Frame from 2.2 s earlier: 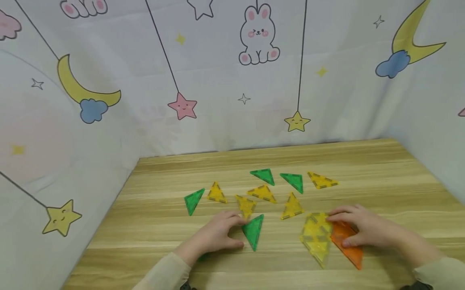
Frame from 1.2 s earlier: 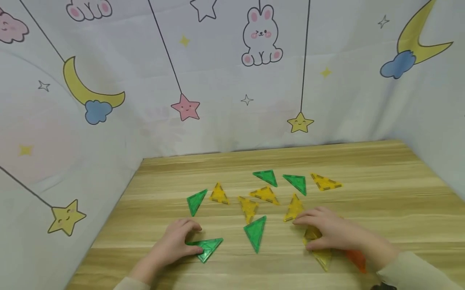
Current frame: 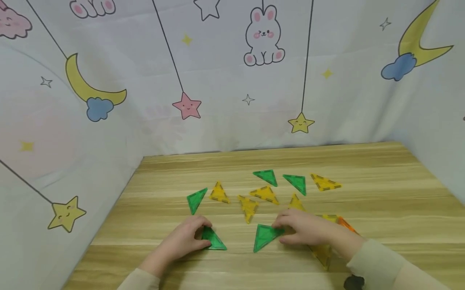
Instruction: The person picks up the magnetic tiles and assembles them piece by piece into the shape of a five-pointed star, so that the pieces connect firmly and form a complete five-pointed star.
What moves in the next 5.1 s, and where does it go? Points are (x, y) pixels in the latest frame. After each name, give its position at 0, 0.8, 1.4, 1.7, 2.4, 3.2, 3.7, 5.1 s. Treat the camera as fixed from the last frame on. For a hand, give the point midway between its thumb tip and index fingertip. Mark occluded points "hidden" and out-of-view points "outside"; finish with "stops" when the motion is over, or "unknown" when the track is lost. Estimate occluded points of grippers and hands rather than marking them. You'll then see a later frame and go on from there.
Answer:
green triangle tile: (264, 235) (272, 241) (260, 241) (251, 242) (230, 244) stops
yellow triangle tile: (219, 193) (219, 193) (219, 193) (219, 193) (219, 193) (219, 193) (217, 191) (218, 207)
left hand: (208, 234) (206, 233) (207, 233) (210, 235) (216, 237) (193, 203) (189, 200) (196, 205)
right hand: (271, 234) (272, 238) (260, 237) (251, 239) (227, 241) (222, 208) (211, 202) (214, 204)

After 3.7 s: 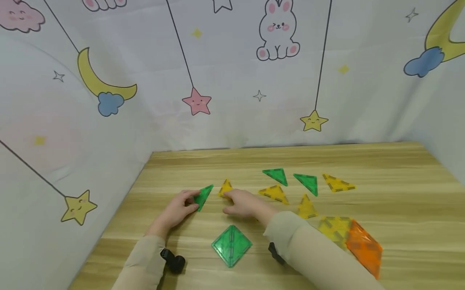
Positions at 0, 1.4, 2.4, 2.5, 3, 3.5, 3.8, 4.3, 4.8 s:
yellow triangle tile: (226, 189) (227, 205) (219, 203) (220, 203) (221, 204) (220, 203) (221, 201) (226, 199) (226, 199)
yellow triangle tile: (262, 209) (262, 209) (262, 209) (262, 209) (262, 209) (262, 209) (262, 209) (263, 207) (253, 196)
yellow triangle tile: (275, 193) (275, 193) (275, 193) (275, 193) (277, 194) (277, 194) (277, 193) (282, 196) (285, 201)
left hand: (197, 197) (205, 202) (206, 202) (206, 202) (206, 204) (206, 204) (216, 196) (252, 202) (248, 195)
right hand: (220, 200) (223, 202) (240, 197) (250, 194) (273, 195) (274, 196) (276, 193) (277, 197) (278, 203)

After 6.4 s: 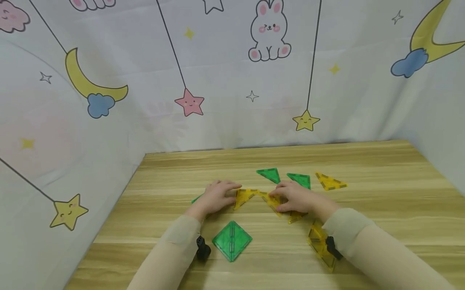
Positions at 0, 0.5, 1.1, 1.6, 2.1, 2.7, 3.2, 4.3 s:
yellow triangle tile: (272, 201) (258, 196) (252, 196) (255, 200) (260, 196) stops
green triangle tile: (302, 180) (302, 180) (302, 180) (302, 180) (302, 180) (302, 180) (304, 179) (289, 180)
left hand: (236, 192) (233, 196) (234, 197) (235, 196) (248, 182) (260, 184) (259, 178) (255, 176)
right hand: (267, 200) (250, 196) (248, 197) (251, 195) (271, 186) (278, 188) (295, 180) (288, 183)

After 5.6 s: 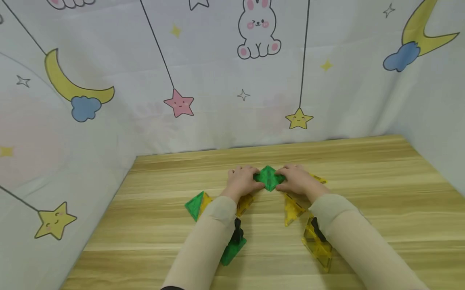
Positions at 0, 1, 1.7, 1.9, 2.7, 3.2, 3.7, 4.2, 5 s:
yellow triangle tile: (292, 210) (293, 211) (287, 205) (282, 202) (280, 201) (283, 204) (283, 206) (280, 211) (279, 210)
yellow triangle tile: (320, 180) (305, 180) (314, 190) (318, 191) (314, 195) (308, 196) (302, 202) (291, 210) (290, 209)
left hand: (259, 177) (286, 204) (275, 203) (270, 204) (272, 200) (276, 205) (277, 207) (271, 209) (271, 204)
right hand: (271, 179) (302, 183) (308, 186) (309, 188) (305, 192) (299, 194) (294, 200) (283, 207) (282, 206)

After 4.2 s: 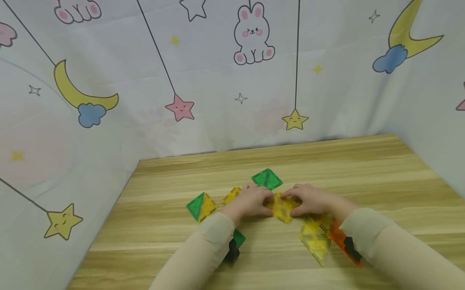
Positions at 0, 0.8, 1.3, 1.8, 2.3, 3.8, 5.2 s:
green triangle tile: (221, 250) (221, 250) (221, 250) (221, 250) (213, 239) (215, 242) hidden
green triangle tile: (240, 238) (240, 238) (240, 238) (240, 238) (228, 234) (229, 228) hidden
yellow and orange tile assembly: (329, 236) (329, 236) (329, 236) (329, 236) (329, 241) (289, 251) (270, 252)
left hand: (270, 206) (269, 202) (265, 203) (231, 218) (223, 220) (236, 229) (244, 241)
right hand: (280, 205) (280, 204) (282, 201) (305, 209) (309, 223) (292, 238) (291, 245)

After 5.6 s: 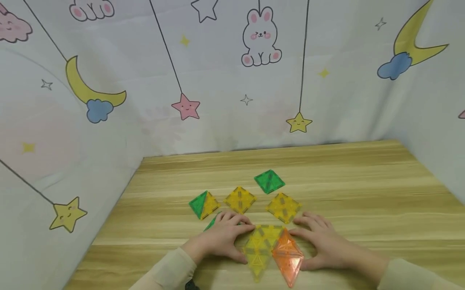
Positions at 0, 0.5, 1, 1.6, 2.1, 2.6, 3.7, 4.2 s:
yellow and orange tile assembly: (273, 251) (272, 251) (272, 251) (270, 250) (273, 249) (274, 247) (270, 242) (270, 244)
left hand: (249, 241) (248, 242) (247, 242) (247, 242) (250, 242) (258, 236) (261, 232) (261, 234)
right hand: (287, 245) (286, 246) (286, 247) (284, 242) (269, 229) (266, 228) (265, 225) (269, 231)

